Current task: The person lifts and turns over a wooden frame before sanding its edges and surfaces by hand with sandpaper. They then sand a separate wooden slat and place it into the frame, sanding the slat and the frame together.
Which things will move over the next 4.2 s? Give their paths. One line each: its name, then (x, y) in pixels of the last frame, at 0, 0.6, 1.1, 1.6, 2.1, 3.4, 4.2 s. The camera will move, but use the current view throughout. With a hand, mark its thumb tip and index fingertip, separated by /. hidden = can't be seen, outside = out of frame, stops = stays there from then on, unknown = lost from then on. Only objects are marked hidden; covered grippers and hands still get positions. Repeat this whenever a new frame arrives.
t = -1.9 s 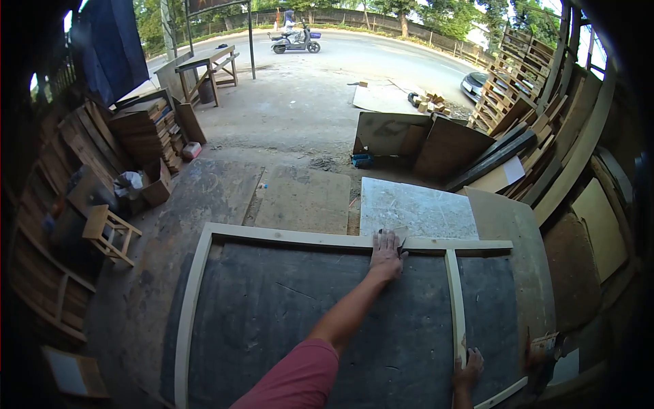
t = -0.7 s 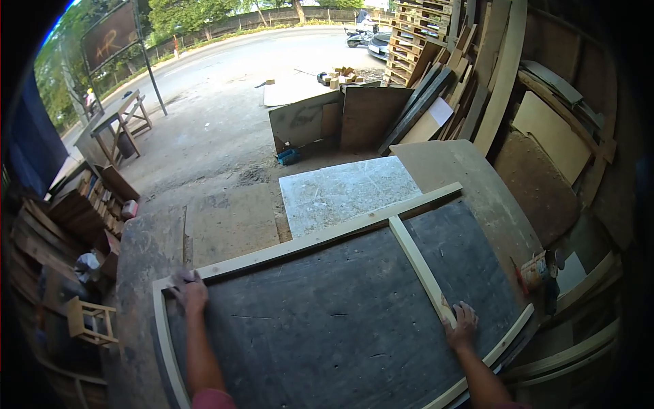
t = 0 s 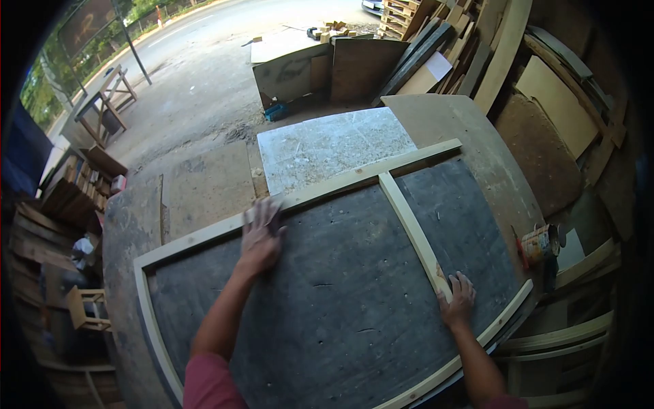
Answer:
folded piece of sandpaper: (266, 213) (198, 240) (464, 217) (445, 311) (464, 170) (459, 141) (455, 140)
left hand: (281, 227)/(272, 202) (226, 243)/(214, 222) (464, 228)/(458, 210) (450, 309)/(443, 304) (305, 227)/(282, 210) (283, 218)/(264, 202) (281, 218)/(263, 203)
right hand: (438, 290)/(453, 277) (439, 291)/(453, 277) (441, 291)/(455, 273) (455, 307)/(444, 295) (465, 176)/(460, 171) (449, 145)/(449, 138) (445, 145)/(441, 139)

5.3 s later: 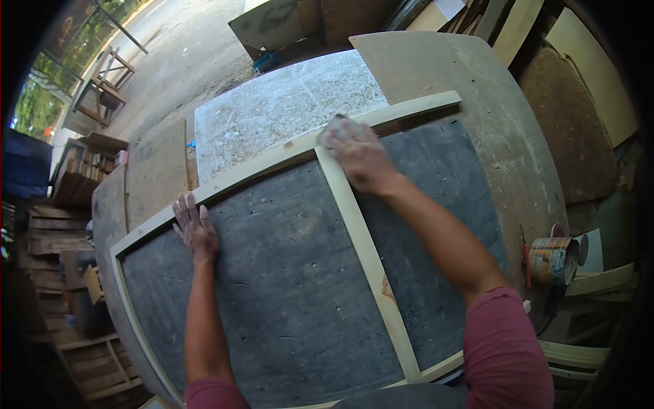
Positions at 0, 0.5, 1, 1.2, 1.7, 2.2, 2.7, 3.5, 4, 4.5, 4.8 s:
folded piece of sandpaper: (334, 132) (287, 144) (248, 165) (297, 143) (293, 148) (255, 165) (322, 134) (341, 191) (350, 216) (343, 219) (342, 223)
right hand: (343, 147)/(339, 129) (298, 152)/(291, 137) (263, 178)/(257, 161) (302, 165)/(297, 148) (293, 166)/(290, 148) (260, 183)/(258, 163) (323, 148)/(318, 129) (335, 207)/(330, 182) (341, 227)/(339, 199) (338, 235)/(335, 209) (337, 237)/(334, 213)

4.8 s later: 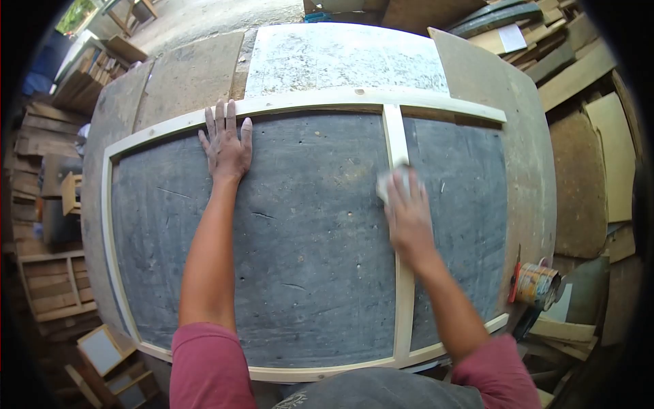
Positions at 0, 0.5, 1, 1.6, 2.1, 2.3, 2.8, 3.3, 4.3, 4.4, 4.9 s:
folded piece of sandpaper: (394, 181) (393, 170) (392, 149) (389, 120) (396, 138) (392, 107) (396, 86) (365, 97) (266, 102) (244, 106) (277, 98)
right hand: (386, 193)/(389, 169) (382, 181)/(383, 159) (382, 166)/(383, 145) (380, 147)/(380, 126) (384, 153)/(387, 130) (383, 125)/(387, 105) (388, 97)/(391, 85) (337, 112)/(346, 94) (276, 110)/(279, 89) (256, 115)/(257, 94) (295, 108)/(298, 90)

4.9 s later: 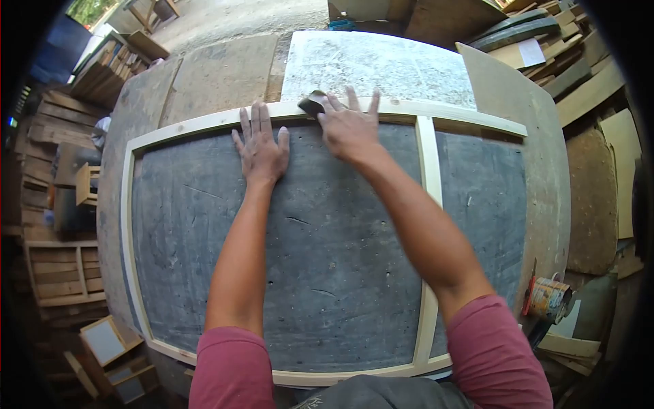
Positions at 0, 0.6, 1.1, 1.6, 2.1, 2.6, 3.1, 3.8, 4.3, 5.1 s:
folded piece of sandpaper: (317, 104) (365, 100) (413, 100) (462, 112) (471, 114) (221, 110) (481, 113) (523, 134) (246, 111) (521, 131)
left hand: (283, 129)/(261, 104) (281, 127)/(257, 103) (275, 123)/(255, 106) (444, 130)/(426, 100) (221, 124)/(203, 111) (199, 128)/(193, 118) (271, 124)/(254, 104) (264, 118)/(245, 98) (191, 141)/(172, 130) (286, 117)/(252, 101)
right hand: (335, 115)/(337, 98) (359, 120)/(353, 100) (412, 118)/(406, 100) (460, 123)/(457, 108) (466, 127)/(465, 111) (213, 134)/(212, 118) (474, 121)/(472, 109) (513, 132)/(514, 124) (241, 127)/(239, 109) (505, 124)/(506, 117)

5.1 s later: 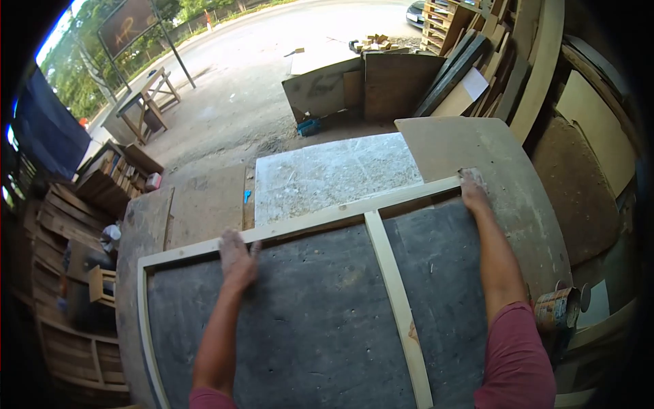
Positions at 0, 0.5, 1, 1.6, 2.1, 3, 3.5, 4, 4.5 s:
folded piece of sandpaper: (470, 178) (472, 174) (377, 205) (418, 352) outside outside outside outside (422, 404)
left hand: (259, 241)/(232, 230) (353, 221)/(335, 198) (410, 305)/(395, 272) outside/(430, 403) outside outside outside outside outside/(431, 391)
right hand: (452, 180)/(453, 172) (455, 177)/(462, 167) (367, 226)/(364, 206) (409, 372)/(405, 352) outside outside outside (503, 359)/(506, 349) (505, 355)/(511, 341)

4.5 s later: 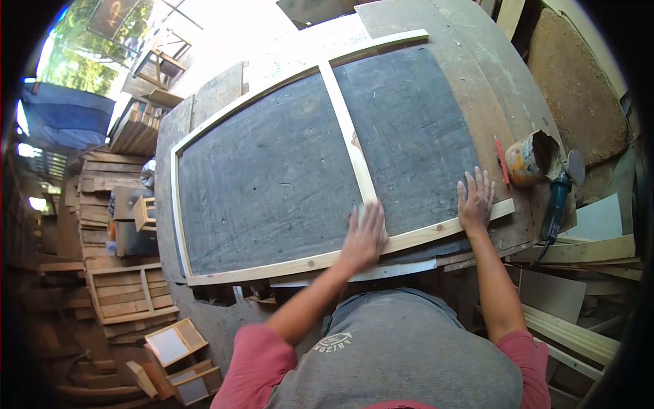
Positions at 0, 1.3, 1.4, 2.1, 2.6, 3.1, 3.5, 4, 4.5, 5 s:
folded piece of sandpaper: (368, 217) (347, 139) (332, 88) (329, 72) (323, 68) (344, 126) (374, 227) (375, 243) (378, 246) (371, 215)
left hand: (384, 230)/(376, 202) (358, 153)/(354, 130) (346, 102)/(339, 83) (344, 82)/(335, 67) (338, 80)/(329, 66) (359, 140)/(351, 119) (384, 234)/(382, 206) (386, 250)/(383, 221) (391, 262)/(389, 233) (386, 234)/(379, 205)

